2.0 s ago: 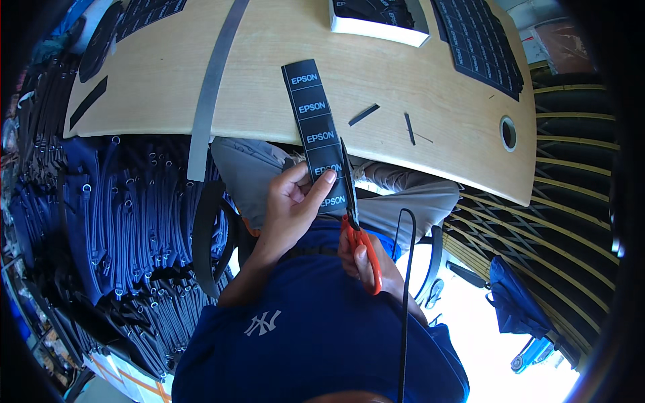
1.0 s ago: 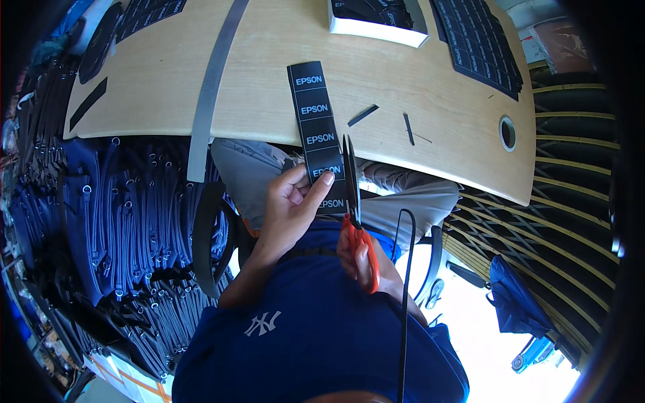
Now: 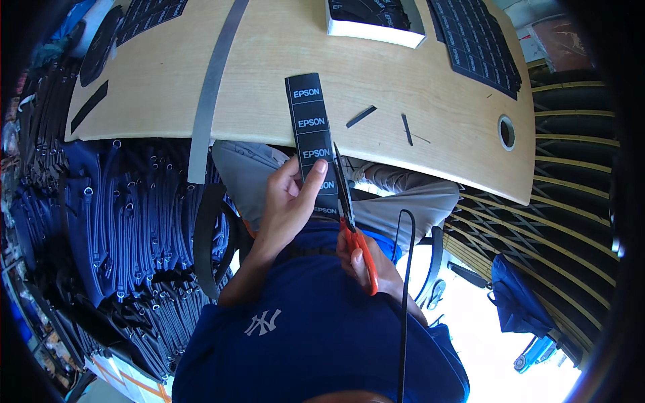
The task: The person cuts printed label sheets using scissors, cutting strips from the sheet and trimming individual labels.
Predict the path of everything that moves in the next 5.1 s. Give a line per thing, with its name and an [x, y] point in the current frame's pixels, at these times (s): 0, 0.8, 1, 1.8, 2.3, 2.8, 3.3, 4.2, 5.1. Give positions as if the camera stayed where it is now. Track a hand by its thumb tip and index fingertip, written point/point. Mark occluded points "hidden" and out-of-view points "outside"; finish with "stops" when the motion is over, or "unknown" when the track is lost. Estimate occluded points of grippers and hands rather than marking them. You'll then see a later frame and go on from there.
black EPSON label strip: [315, 152] [329, 165] [328, 168] [328, 170] [316, 152] [339, 194] [354, 186] [353, 169] [352, 169]
orange-handled scissors: [350, 222] [356, 222] [355, 220] [367, 210] [372, 211] [383, 202] [375, 203] [370, 192] [366, 204]
left hand: [327, 167]/[330, 168] [341, 178]/[339, 169] [342, 179]/[340, 173] [340, 183]/[339, 174] [318, 171]/[316, 168] [338, 209]/[340, 186] [351, 197]/[353, 181] [361, 174]/[356, 159] [358, 146]/[346, 148]
right hand: [354, 252]/[347, 254] [359, 250]/[342, 242] [358, 248]/[341, 242] [364, 229]/[355, 244] [379, 250]/[347, 232] [360, 243]/[354, 215] [347, 226]/[362, 207] [349, 215]/[357, 198] [355, 237]/[352, 214]

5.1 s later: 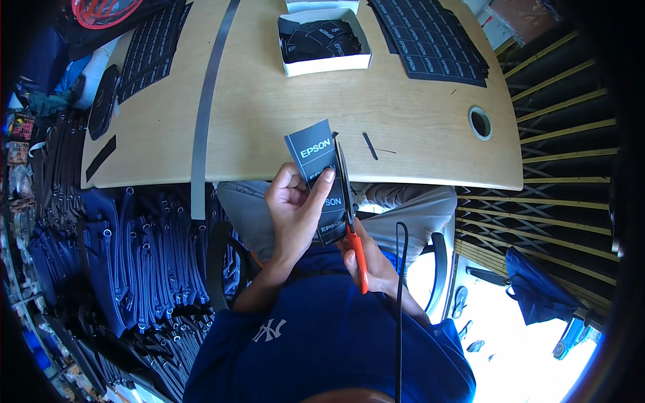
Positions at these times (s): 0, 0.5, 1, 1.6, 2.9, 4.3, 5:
black EPSON label strip: [326, 191] [329, 197] [326, 195] [327, 195] [341, 212] [331, 189] [326, 177]
orange-handled scissors: [350, 222] [350, 224] [348, 225] [350, 226] [386, 192] [399, 207] [385, 187]
left hand: [328, 170]/[318, 174] [329, 172]/[318, 175] [324, 169]/[313, 172] [325, 166]/[315, 172] [343, 230]/[345, 215] [331, 206]/[342, 142] [301, 173]/[287, 119]
right hand: [340, 252]/[340, 232] [339, 252]/[341, 232] [338, 251]/[341, 237] [339, 244]/[337, 244] [352, 213]/[360, 201] [372, 252]/[370, 222] [359, 213]/[371, 194]

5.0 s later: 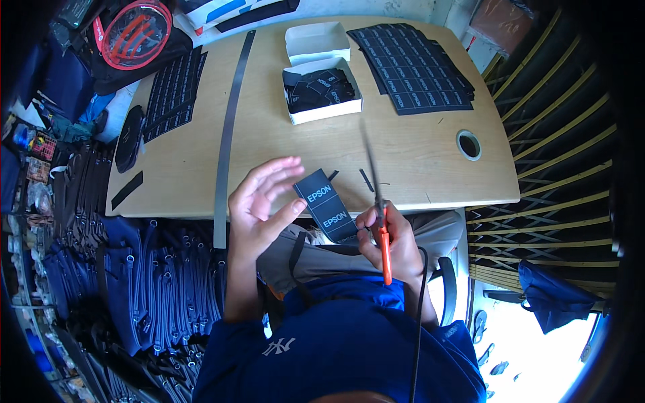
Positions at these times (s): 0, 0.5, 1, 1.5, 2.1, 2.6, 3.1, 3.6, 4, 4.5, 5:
black EPSON label strip: [329, 210] [351, 261] [357, 211] [358, 175] [324, 161] [325, 171] [332, 178] [328, 186] [327, 183] [331, 185] [335, 185]
orange-handled scissors: [381, 214] [364, 244] [367, 197] [371, 153] [369, 186] [378, 252] [385, 281] [377, 272] stops
left hand: [304, 205]/[291, 161] [337, 261]/[350, 236] [348, 229]/[360, 182] [360, 168]/[365, 172] [311, 193]/[307, 176] [336, 227]/[330, 211] [347, 233]/[342, 218] [352, 236]/[346, 223] [351, 233]/[344, 217] [355, 239]/[349, 221] [358, 243]/[352, 224]
right hand: [359, 239]/[368, 221] [372, 260]/[369, 233] [384, 211]/[388, 193] [399, 160]/[401, 149] [362, 216]/[381, 196] [370, 287]/[368, 266] [384, 316]/[377, 295] [382, 305]/[368, 291] [384, 310]/[369, 293] [382, 308]/[367, 294] [385, 302]/[368, 290]

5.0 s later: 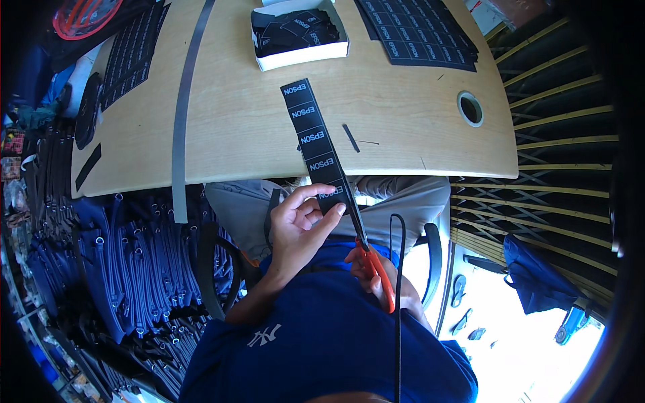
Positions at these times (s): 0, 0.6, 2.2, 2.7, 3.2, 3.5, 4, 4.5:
black EPSON label strip: [314, 142] [316, 142] [310, 142] [312, 143] [302, 149] [304, 154] [316, 155] [325, 162]
left hand: [341, 212]/[335, 189] [341, 210]/[335, 189] [340, 210]/[332, 188] [320, 189]/[309, 180] [324, 188]/[323, 183] [333, 195]/[333, 182] [328, 192]/[334, 197] [340, 201]/[344, 205]
right hand: [372, 282]/[351, 262] [370, 276]/[351, 264] [364, 265]/[363, 281] [361, 273]/[362, 282] [358, 283]/[358, 281] [366, 284]/[356, 279] [371, 282]/[357, 280] [371, 273]/[356, 276]

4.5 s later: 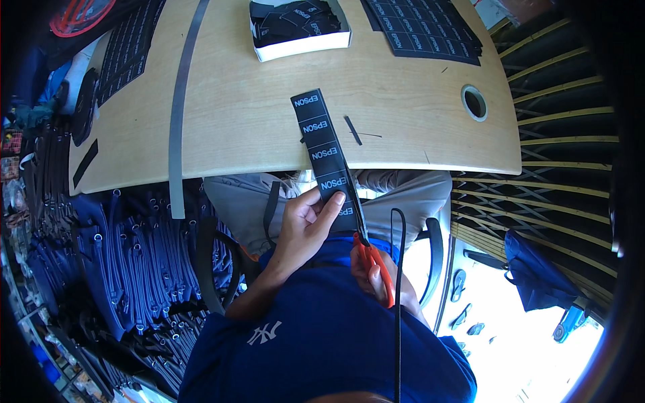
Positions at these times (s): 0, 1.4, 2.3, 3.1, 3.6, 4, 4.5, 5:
black EPSON label strip: [324, 155] [318, 168] [323, 193] [331, 192] [331, 193] [328, 190] [324, 186] [322, 182]
left hand: [340, 195]/[344, 199] [330, 184]/[336, 194] [327, 186]/[325, 196] [331, 183]/[328, 202] [331, 184]/[326, 206] unknown
right hand: [372, 269]/[356, 271] [361, 267]/[361, 279] [369, 285]/[363, 277] [368, 280]/[356, 273] [364, 270]/[354, 270] [348, 268]/[355, 271] [348, 270]/[355, 273] [347, 279]/[355, 273]

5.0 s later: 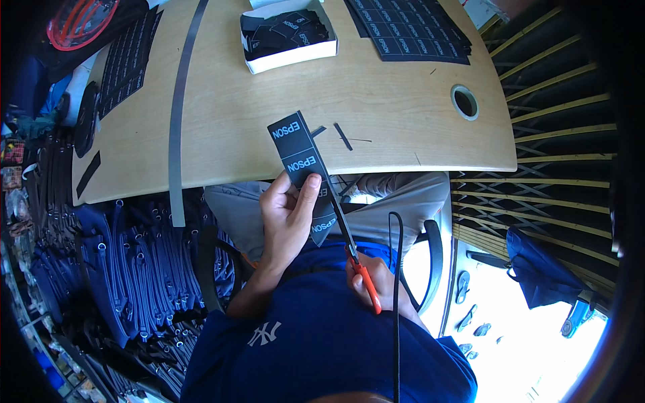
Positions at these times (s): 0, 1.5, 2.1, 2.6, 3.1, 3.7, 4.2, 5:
black EPSON label strip: [315, 187] [323, 192] [329, 197] [329, 198] [328, 197] [335, 205] stops
left hand: [315, 175]/[318, 178] [325, 179]/[327, 178] [332, 185]/[332, 188] [332, 185]/[332, 189] [330, 183]/[329, 190] [335, 182]/[334, 185] [338, 185]/[338, 184] [332, 174]/[333, 176]
right hand: [344, 282]/[353, 277] [358, 291]/[354, 273] [353, 280]/[354, 271] [347, 269]/[351, 270] [345, 267]/[352, 272] [360, 277]/[347, 266] [365, 271]/[352, 274] [352, 274]/[345, 263]

